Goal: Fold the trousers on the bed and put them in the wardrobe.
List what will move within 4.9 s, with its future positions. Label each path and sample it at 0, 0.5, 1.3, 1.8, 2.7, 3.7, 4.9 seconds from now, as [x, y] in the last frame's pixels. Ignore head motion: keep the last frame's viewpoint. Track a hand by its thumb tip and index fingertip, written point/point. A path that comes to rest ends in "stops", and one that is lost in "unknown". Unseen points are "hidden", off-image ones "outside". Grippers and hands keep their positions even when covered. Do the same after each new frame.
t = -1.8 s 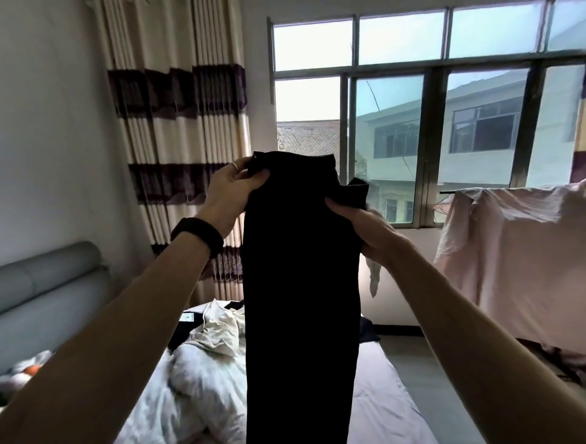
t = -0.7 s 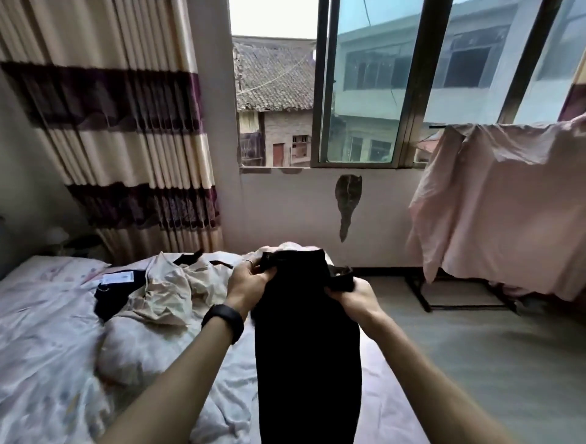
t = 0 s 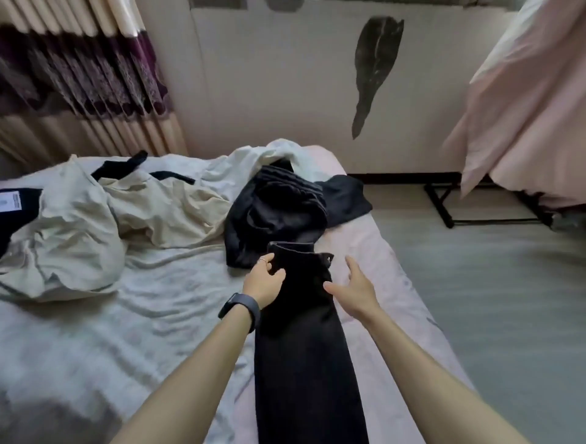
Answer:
black jeans: [307, 385] outside outside outside outside outside hidden
left hand: [281, 268]/[270, 253] outside outside outside outside outside unknown
right hand: [327, 283]/[346, 257] outside outside outside outside outside unknown

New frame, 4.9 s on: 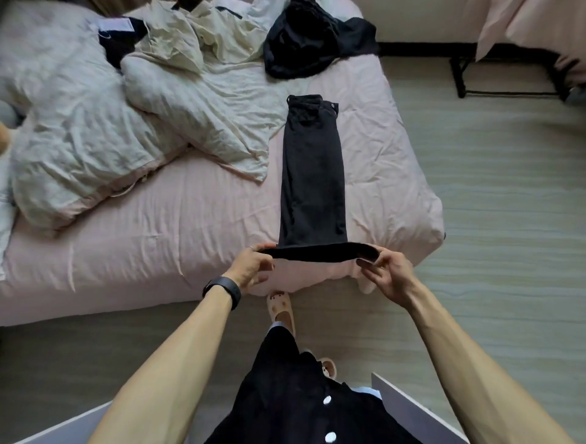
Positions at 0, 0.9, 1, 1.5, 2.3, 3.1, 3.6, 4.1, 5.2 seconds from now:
black jeans: [313, 197] [314, 146] [315, 142] [313, 135] [313, 139] [312, 138] [312, 141] [312, 140] [311, 136]
left hand: [271, 268]/[278, 251] [281, 118]/[286, 116] [285, 112]/[289, 112] [286, 89]/[285, 94] [303, 114]/[302, 101] [298, 159]/[294, 148] [293, 182]/[307, 167] [294, 168]/[304, 170] [298, 126]/[303, 109]
right hand: [375, 269]/[362, 250] [351, 114]/[355, 123] [350, 111]/[351, 116] [341, 91]/[342, 99] [318, 117]/[320, 105] [326, 156]/[335, 144] [331, 193]/[319, 176] [333, 166]/[319, 176] [323, 128]/[325, 111]

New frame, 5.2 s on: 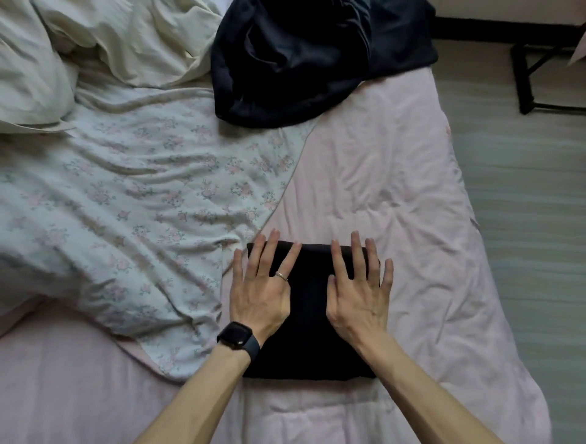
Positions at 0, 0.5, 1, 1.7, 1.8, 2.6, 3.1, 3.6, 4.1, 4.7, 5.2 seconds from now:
black jeans: [309, 311] [310, 306] [312, 308] [306, 319] [298, 326] hidden hidden hidden hidden hidden hidden
left hand: [280, 279]/[292, 240] [302, 288]/[298, 254] [302, 296]/[275, 261] [295, 303]/[275, 265] [279, 308]/[256, 269] unknown
right hand: [335, 279]/[340, 242] [317, 284]/[325, 252] [323, 290]/[348, 261] [321, 295]/[342, 268] [312, 295]/[333, 264] unknown

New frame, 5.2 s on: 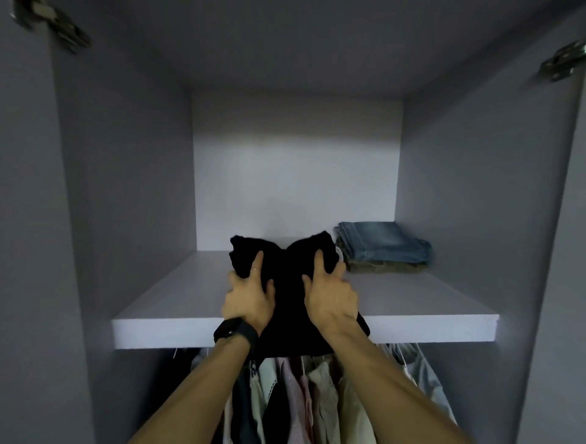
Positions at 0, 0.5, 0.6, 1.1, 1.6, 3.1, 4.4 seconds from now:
black jeans: [289, 295] [339, 248] [357, 227] [379, 235] [383, 243] hidden hidden
left hand: [271, 277]/[258, 250] [324, 226]/[311, 197] [342, 207]/[331, 180] [369, 217]/[355, 203] [376, 223]/[369, 211] unknown
right hand: [305, 274]/[321, 248] [359, 228]/[377, 201] [376, 210]/[395, 185] [391, 217]/[399, 200] [382, 218]/[382, 202] unknown

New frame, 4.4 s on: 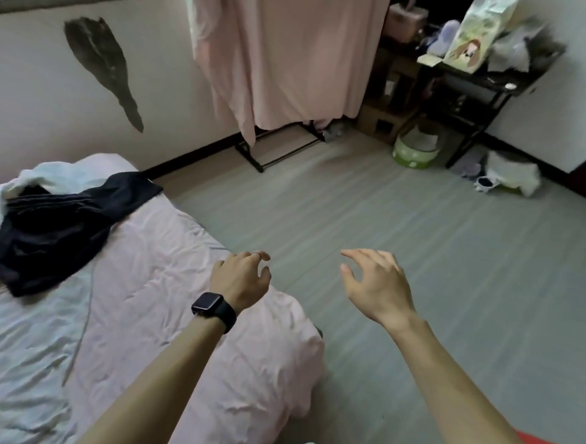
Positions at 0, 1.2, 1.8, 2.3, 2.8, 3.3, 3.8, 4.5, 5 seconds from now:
white hoodie with puppy print: [50, 178] [50, 178] [50, 178] [33, 176] outside outside [11, 136] [157, 189] [174, 214]
black drawstring sweatpants: [64, 229] [64, 229] [64, 229] [83, 216] [20, 198] [13, 131] [114, 164] [87, 176] [87, 176]
left hand: [265, 266]/[266, 257] [169, 118]/[164, 122] [54, 146]/[48, 154] [53, 197]/[41, 206] outside outside outside [134, 170]/[137, 174] [174, 181]/[173, 183]
right hand: [344, 266]/[342, 253] [194, 86]/[186, 86] [69, 112]/[58, 112] [29, 172]/[34, 171] outside outside outside [125, 148]/[123, 157] [151, 185]/[156, 190]

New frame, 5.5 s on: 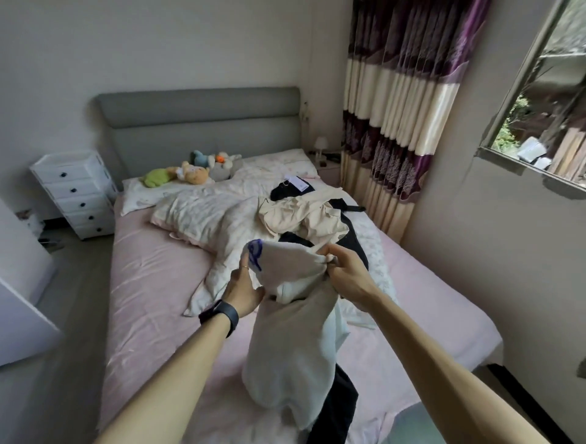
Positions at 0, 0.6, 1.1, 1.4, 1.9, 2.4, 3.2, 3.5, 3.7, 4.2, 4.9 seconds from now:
white hoodie with puppy print: [293, 330] [288, 309] [298, 317] [309, 319] [351, 361] [264, 273] [137, 432] outside outside outside [190, 388]
left hand: [265, 290]/[247, 247] [247, 232]/[240, 222] [190, 259]/[192, 253] [262, 330]/[229, 297] [292, 278]/[289, 289] [199, 119]/[197, 132] [27, 369]/[61, 373] [61, 425]/outside [70, 433]/[76, 432] outside [108, 380]/[128, 348]
right hand: [338, 275]/[319, 269] [309, 263]/[309, 240] [298, 225]/[302, 223] [330, 221]/[332, 228] [410, 251]/[409, 260] [343, 148]/[373, 144] [247, 261]/[246, 254] [262, 308]/[268, 304] [271, 315]/[279, 315] [228, 258]/[233, 247] [246, 294]/[232, 278]

